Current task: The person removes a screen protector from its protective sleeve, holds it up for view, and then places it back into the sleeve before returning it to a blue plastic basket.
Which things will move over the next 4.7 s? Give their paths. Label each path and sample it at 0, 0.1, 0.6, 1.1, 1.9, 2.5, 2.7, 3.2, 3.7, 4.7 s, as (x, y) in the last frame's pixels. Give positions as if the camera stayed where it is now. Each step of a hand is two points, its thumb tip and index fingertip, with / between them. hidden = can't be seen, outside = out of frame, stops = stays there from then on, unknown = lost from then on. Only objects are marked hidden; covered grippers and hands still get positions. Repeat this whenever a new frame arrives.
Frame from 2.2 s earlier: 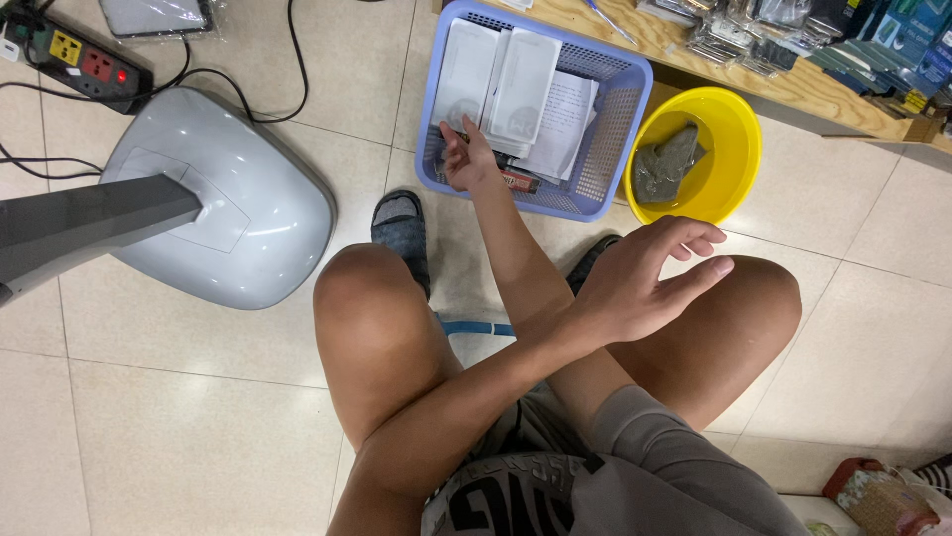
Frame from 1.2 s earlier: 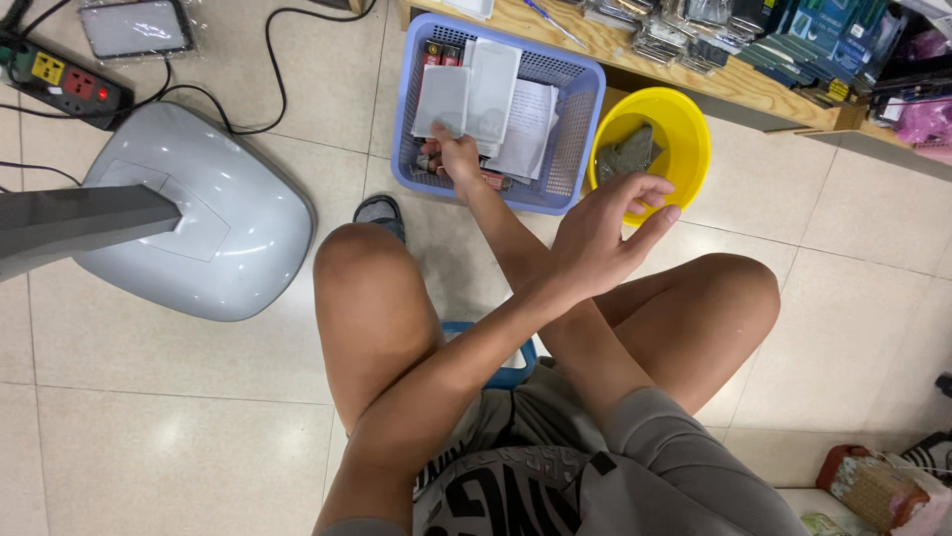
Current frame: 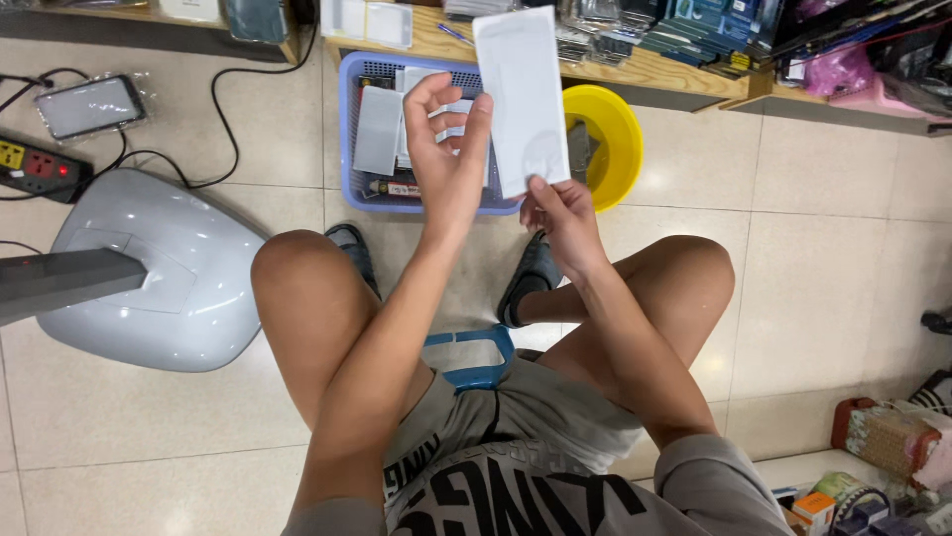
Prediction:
white paper sleeve: (522, 101) (516, 128) (501, 150) (520, 155) (557, 221) (531, 227) (531, 226) (548, 237) (531, 247) (568, 192)
black screen protector with eagle logo: hidden hidden hidden (525, 70) (602, 154) (570, 160) (566, 158) (582, 168) (660, 142) (566, 207)
left hand: (482, 101)/(448, 80) (516, 114)/(485, 85) (447, 105)/(551, 104) (477, 117)/(571, 146) (561, 193)/(596, 221) (547, 176)/(558, 182) (546, 174)/(538, 207) (559, 190)/(517, 213) (558, 200)/(540, 223) (552, 184)/(567, 156)
right hand: (533, 180)/(519, 202) (538, 206)/(523, 230) (524, 237)/(564, 212) (536, 217)/(573, 221) (622, 171)/(624, 188) (581, 180)/(585, 184) (587, 170)/(583, 176) (628, 152)/(608, 164) (757, 141)/(724, 156) (619, 150)/(602, 167)

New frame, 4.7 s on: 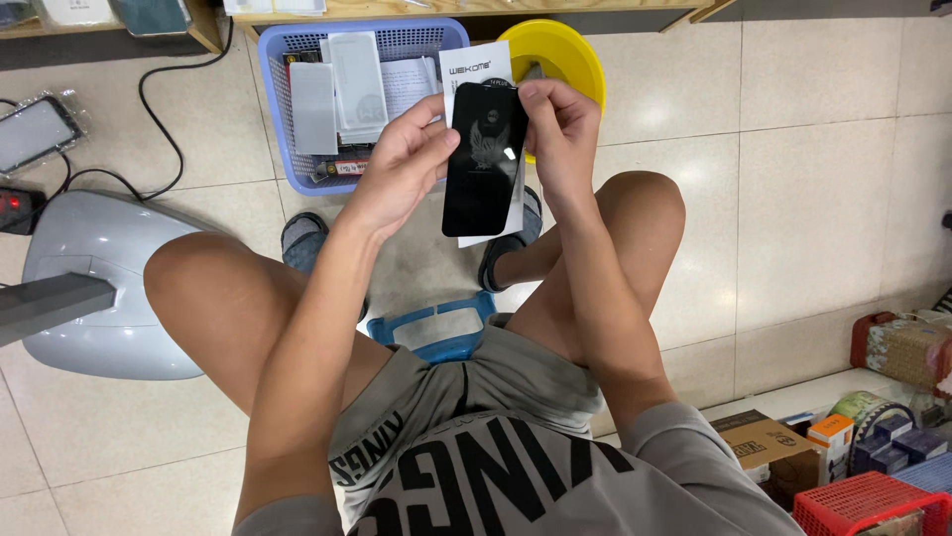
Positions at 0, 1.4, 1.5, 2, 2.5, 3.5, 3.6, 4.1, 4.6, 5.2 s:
white paper sleeve: (483, 141) (475, 157) (475, 157) (477, 147) (474, 148) (425, 122) (436, 118) (459, 100) (459, 107) (463, 114)
black screen protector with eagle logo: (483, 158) (473, 163) (472, 163) (473, 161) (470, 159) (425, 126) (435, 122) (459, 111) (459, 117) (462, 120)
left hand: (459, 135)/(474, 101) (449, 126)/(460, 91) (450, 123)/(460, 90) (444, 120)/(454, 86) (444, 120)/(457, 84) (381, 83)/(383, 41) (387, 87)/(396, 47) (406, 98)/(421, 72) (409, 99)/(421, 75) (418, 97)/(429, 75)
right hand: (528, 84)/(515, 108) (484, 99)/(492, 98) (495, 94)/(492, 88) (538, 77)/(513, 60) (508, 90)/(501, 93) (465, 133)/(460, 124) (474, 125)/(467, 115) (499, 115)/(489, 103) (496, 126)/(489, 111) (491, 129)/(489, 119)

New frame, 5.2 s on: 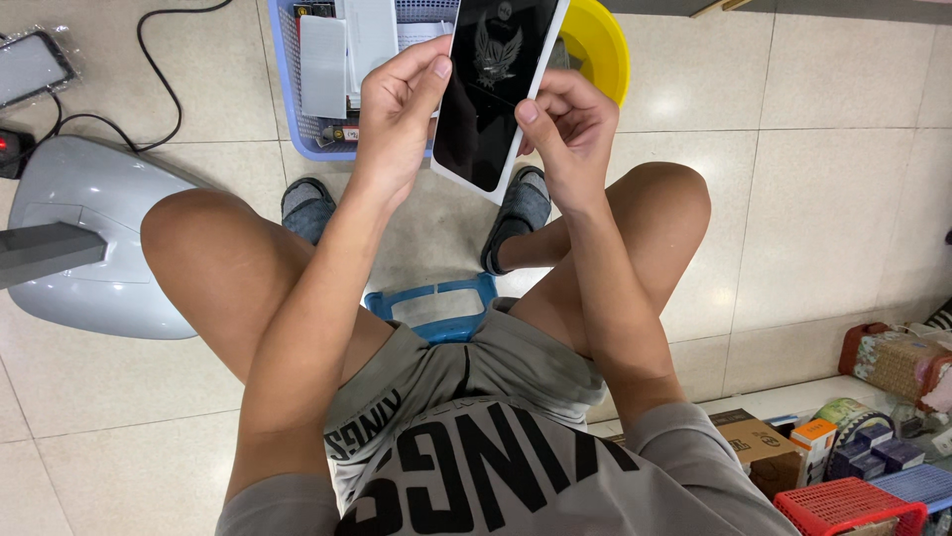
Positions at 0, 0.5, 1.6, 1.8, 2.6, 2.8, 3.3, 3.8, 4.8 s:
left hand: (446, 60)/(459, 37) (449, 60)/(465, 37) (461, 73)/(479, 50) (461, 73)/(478, 50) (459, 73)/(476, 49) (458, 70)/(474, 45) (441, 57)/(451, 30) (456, 69)/(461, 35) (475, 94)/(478, 74)
right hand: (522, 102)/(520, 90) (508, 115)/(516, 106) (525, 100)/(524, 96) (526, 100)/(525, 96) (523, 101)/(523, 96) (522, 100)/(523, 96) (535, 80)/(520, 70) (527, 78)/(512, 70) (519, 83)/(509, 65)

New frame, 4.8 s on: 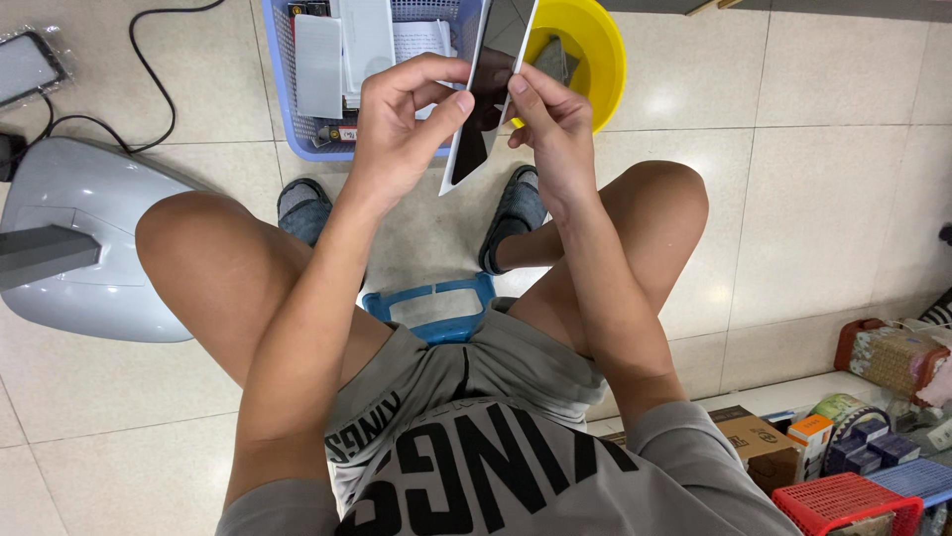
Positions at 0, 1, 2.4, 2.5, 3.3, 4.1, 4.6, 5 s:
white paper sleeve: (486, 80) (479, 90) (483, 85) (481, 85) (466, 68) (429, 57) (462, 50) (448, 64)
black screen protector with eagle logo: (488, 82) (480, 91) (484, 86) (483, 87) (483, 71) (495, 61) (475, 52) (463, 69)
left hand: (471, 94)/(474, 74) (470, 81)/(471, 66) (470, 95)/(470, 78) (465, 90)/(467, 77) (440, 61)/(435, 36) (426, 50)/(418, 28) (473, 85)/(464, 39) (447, 63)/(439, 32)
right hand: (515, 83)/(505, 65) (503, 91)/(488, 82) (507, 88)/(495, 83) (508, 87)/(496, 76) (529, 77)/(507, 74) (540, 71)/(520, 72) (484, 106)/(482, 91) (493, 96)/(494, 82)

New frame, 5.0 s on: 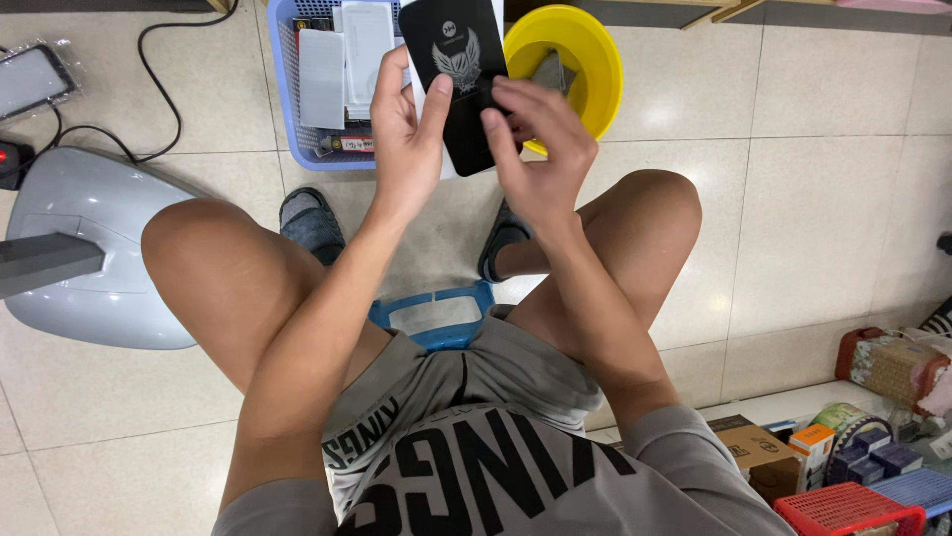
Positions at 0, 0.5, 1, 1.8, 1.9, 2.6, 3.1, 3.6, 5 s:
white paper sleeve: (446, 77) (446, 74) (446, 81) (431, 104) (436, 97) (464, 79) (463, 74) (448, 83) outside
black screen protector with eagle logo: (461, 82) (465, 86) (461, 92) (445, 120) (446, 108) (467, 88) (466, 82) (454, 92) outside
left hand: (446, 77)/(438, 47) (446, 74)/(432, 47) (436, 66)/(420, 24) (384, 47)/(414, 38) (379, 54)/(394, 30) (421, 62)/(447, 47) (419, 57)/(442, 74) (403, 65)/(434, 67) outside
right hand: (490, 108)/(491, 94) (491, 107)/(487, 93) (491, 114)/(486, 101) (474, 136)/(474, 120) (477, 124)/(513, 160) (488, 118)/(490, 100) (483, 120)/(488, 96) (477, 125)/(490, 109) outside

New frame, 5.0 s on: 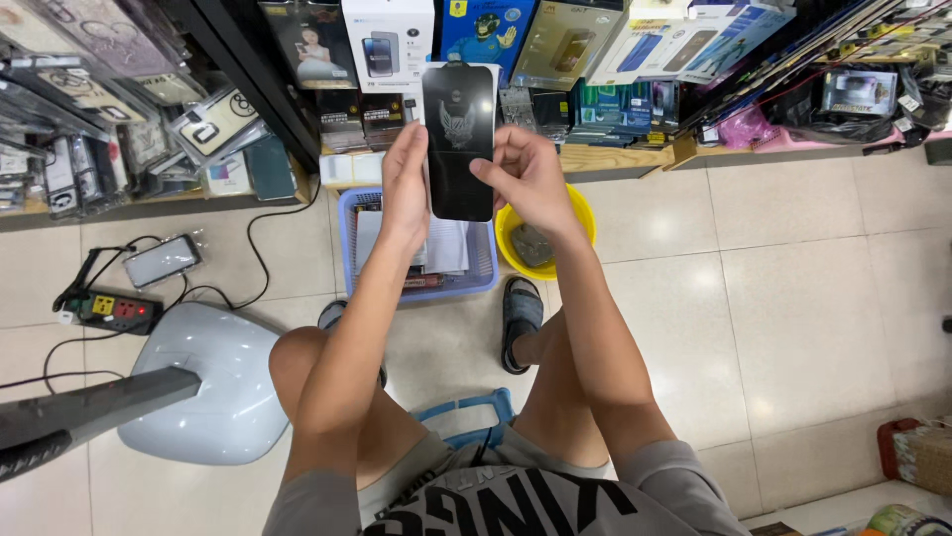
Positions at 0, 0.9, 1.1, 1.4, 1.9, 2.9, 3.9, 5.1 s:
white paper sleeve: (457, 137) (451, 178) (457, 179) (466, 179) (457, 173) (465, 184) (454, 174) (449, 168)
black screen protector with eagle logo: (460, 143) (457, 184) (463, 185) (471, 184) (464, 179) (471, 193) (459, 180) (456, 174)
left hand: (418, 129)/(433, 119) (407, 186)/(430, 184) (416, 184)/(443, 182) (425, 185)/(446, 179) (424, 173)/(425, 206) (437, 187)/(451, 195) (422, 172)/(430, 195) (419, 170)/(433, 184)
right hand: (475, 164)/(480, 157) (476, 203)/(479, 194) (480, 202)/(483, 195) (488, 200)/(491, 191) (492, 187)/(489, 183) (489, 169)/(510, 135) (484, 177)/(496, 139) (482, 179)/(494, 144)

